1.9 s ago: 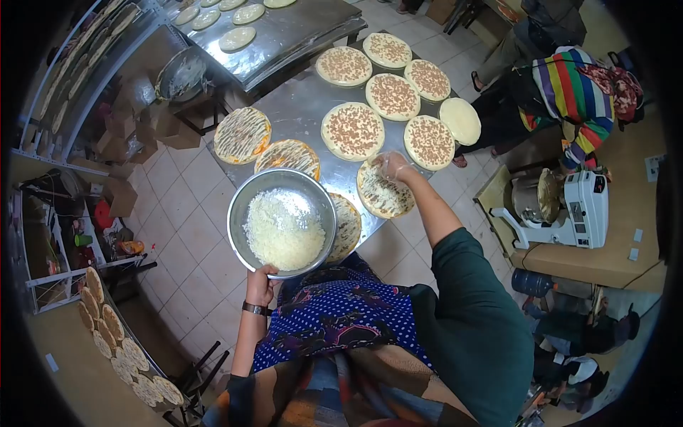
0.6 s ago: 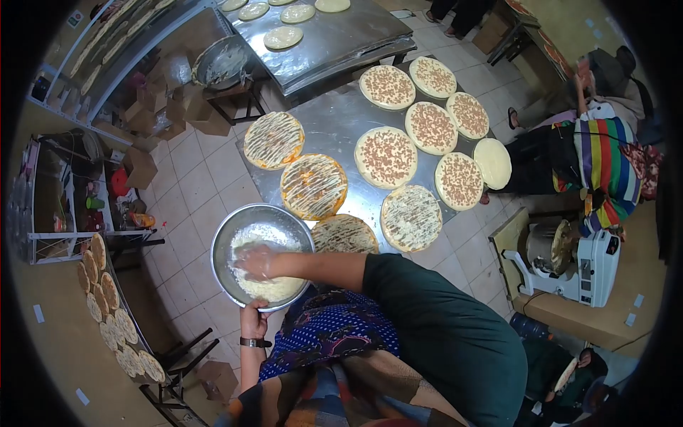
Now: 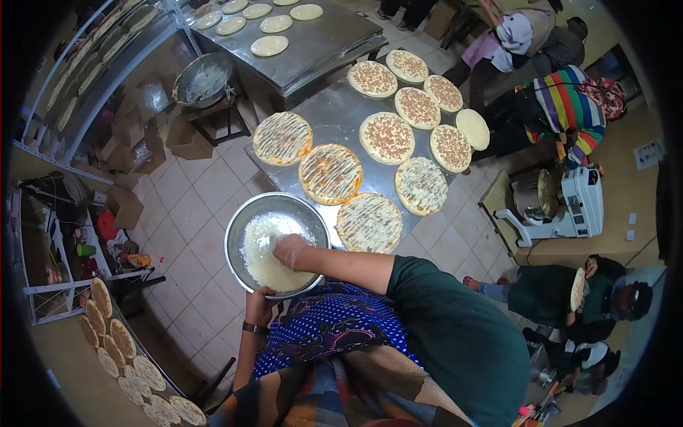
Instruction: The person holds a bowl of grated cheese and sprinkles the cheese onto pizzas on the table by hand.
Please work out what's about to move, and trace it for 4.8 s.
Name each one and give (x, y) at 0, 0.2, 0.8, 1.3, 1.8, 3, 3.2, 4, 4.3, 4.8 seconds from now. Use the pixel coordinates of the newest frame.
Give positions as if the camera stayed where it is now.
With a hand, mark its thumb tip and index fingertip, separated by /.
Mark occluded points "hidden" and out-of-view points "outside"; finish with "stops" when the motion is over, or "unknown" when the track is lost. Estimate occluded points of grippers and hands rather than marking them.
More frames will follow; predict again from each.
steel bowl of grated cheese: (277, 246) (264, 244) (261, 203) (239, 189) (222, 170) (253, 149) (263, 149) (245, 142) (237, 142) (232, 142)
left hand: (271, 292)/(269, 280) (252, 289)/(250, 277) (242, 243)/(240, 228) (224, 227)/(222, 217) (200, 204)/(202, 201) (221, 179)/(229, 169) (229, 178)/(236, 167) (218, 170)/(223, 162) (210, 173)/(214, 166) (206, 172)/(211, 166)
right hand: (282, 264)/(275, 254) (250, 275)/(241, 259) (282, 191)/(281, 186) (321, 157)/(321, 154) (324, 175)/(323, 173) (267, 143)/(258, 127) (252, 152)/(250, 134) (317, 153)/(318, 150) (320, 167)/(322, 167) (356, 169)/(361, 170)

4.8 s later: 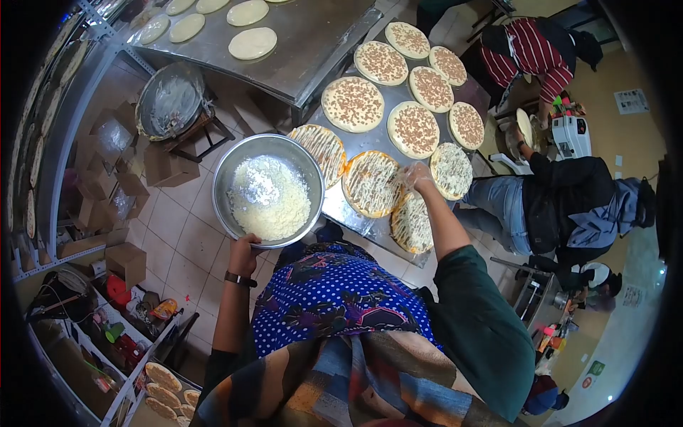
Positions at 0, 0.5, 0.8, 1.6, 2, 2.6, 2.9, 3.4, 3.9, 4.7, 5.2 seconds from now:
steel bowl of grated cheese: (269, 191) (265, 198) (263, 202) (312, 192) (316, 189) (288, 192) (279, 194) (259, 203) (241, 216) (241, 219) (245, 194)
left hand: (256, 239)/(254, 227) (254, 247)/(251, 234) (254, 249)/(254, 243) (289, 238)/(285, 220) (294, 235)/(290, 214) (272, 239)/(270, 228) (265, 241)/(263, 233) (251, 251)/(251, 245) (239, 264)/(236, 254) (233, 263)/(234, 263) (236, 241)/(238, 241)
right hand: (399, 176)/(403, 174) (371, 153)/(368, 151) (361, 169)/(356, 165) (314, 213)/(315, 206) (346, 195)/(340, 192) (401, 196)/(403, 195) (403, 183)/(406, 183) (376, 163)/(375, 162) (369, 160)/(365, 158) (394, 197)/(394, 194) (398, 163)/(403, 165)

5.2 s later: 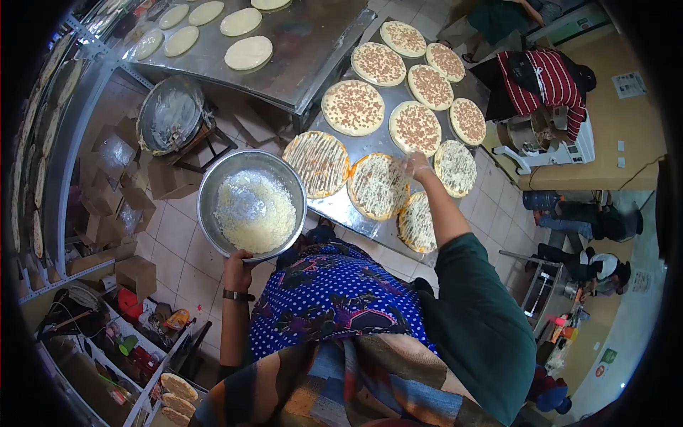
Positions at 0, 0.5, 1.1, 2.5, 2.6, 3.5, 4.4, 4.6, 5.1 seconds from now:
steel bowl of grated cheese: (252, 205) (272, 175) (247, 167) (222, 185) (221, 186) (220, 185) (226, 180) (230, 179) (244, 172)
left hand: (246, 252)/(248, 252) (258, 222)/(256, 210) (224, 208)/(227, 200) (208, 225)/(210, 211) (207, 225)/(208, 210) (206, 226)/(205, 209) (208, 220)/(209, 204) (210, 221)/(210, 204) (222, 213)/(223, 197)
right hand: (402, 164)/(407, 166) (314, 173)/(310, 167) (250, 188)/(249, 178) (326, 151)/(327, 149) (328, 140)/(329, 138) (302, 151)/(303, 147) (332, 158)/(328, 155) (336, 153)/(335, 150) (262, 192)/(267, 182)

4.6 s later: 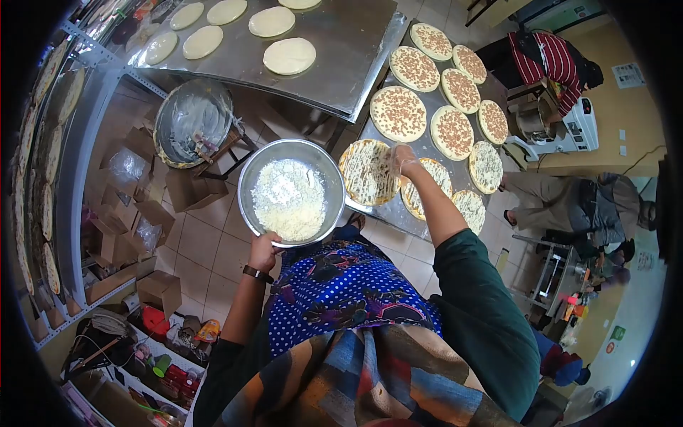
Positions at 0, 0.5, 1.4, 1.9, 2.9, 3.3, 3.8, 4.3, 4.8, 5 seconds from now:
steel bowl of grated cheese: (291, 193) (312, 187) (288, 186) (286, 197) (307, 187) (288, 187) (279, 196) (276, 197) (270, 204) (266, 217)
left hand: (276, 239)/(270, 220) (293, 231)/(289, 214) (275, 231)/(269, 214) (274, 241)/(268, 224) (290, 230)/(289, 228) (275, 230)/(271, 217) (267, 239)/(262, 222) (262, 240)/(257, 221) (259, 247)/(255, 234) (262, 262)/(257, 249)
right hand: (392, 162)/(391, 158) (328, 205)/(330, 194) (401, 162)/(401, 161) (374, 140)/(370, 138) (312, 208)/(311, 199) (371, 168)/(368, 162) (360, 151)/(351, 147) (366, 177)/(358, 175) (398, 181)/(397, 181) (395, 179)/(394, 178)

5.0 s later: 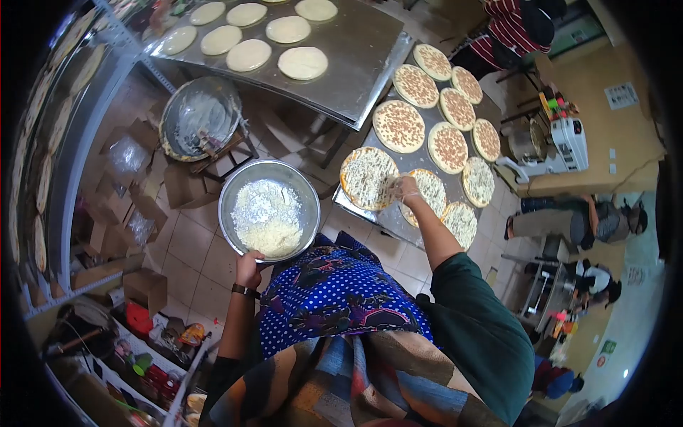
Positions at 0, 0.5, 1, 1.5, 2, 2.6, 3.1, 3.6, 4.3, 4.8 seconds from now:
steel bowl of grated cheese: (269, 211) (273, 273) (276, 373) outside outside outside outside outside outside outside
left hand: (262, 255)/(257, 243) (285, 310)/(271, 297) (305, 385)/(282, 383) (317, 426)/outside outside (349, 426)/(350, 423) (348, 426)/(347, 423) (352, 423)/(352, 420) (348, 423)/(349, 419) outside
right hand: (394, 186)/(392, 185) (356, 190)/(355, 189) (299, 378)/(289, 377) (313, 423)/(306, 421) outside outside outside outside outside outside

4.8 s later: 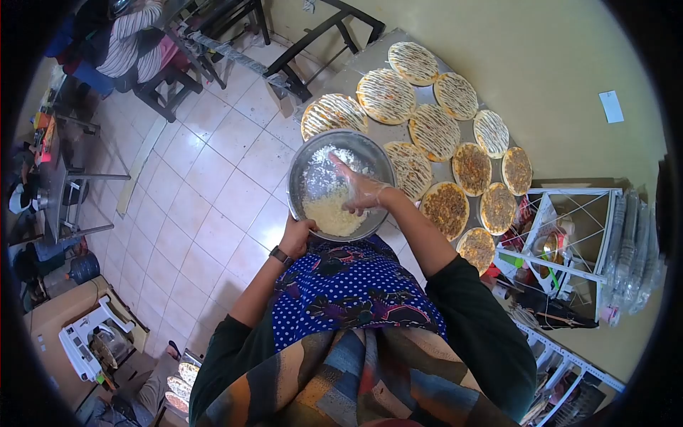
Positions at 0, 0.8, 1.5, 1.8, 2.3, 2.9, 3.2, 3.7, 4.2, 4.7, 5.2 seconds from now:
steel bowl of grated cheese: (341, 186) (328, 178) (337, 169) (320, 170) (301, 179) (294, 185) (296, 187) (299, 188) (310, 192) (344, 184) (325, 172)
left hand: (314, 227)/(309, 206) (307, 223)/(304, 205) (316, 212)/(311, 194) (302, 214)/(301, 201) (288, 224)/(290, 215) (283, 230)/(285, 221) (283, 231)/(285, 224) (284, 230)/(287, 224) (293, 235)/(292, 223) (320, 223)/(318, 215) (307, 218)/(303, 200)
right hand: (349, 202)/(335, 163) (329, 212)/(334, 202) (408, 165)/(404, 162) (429, 182)/(431, 178) (406, 145)/(405, 144) (398, 175)/(392, 172) (406, 191)/(405, 187) (390, 171)/(387, 166) (414, 162)/(411, 155) (335, 218)/(343, 209) (408, 167)/(408, 165)

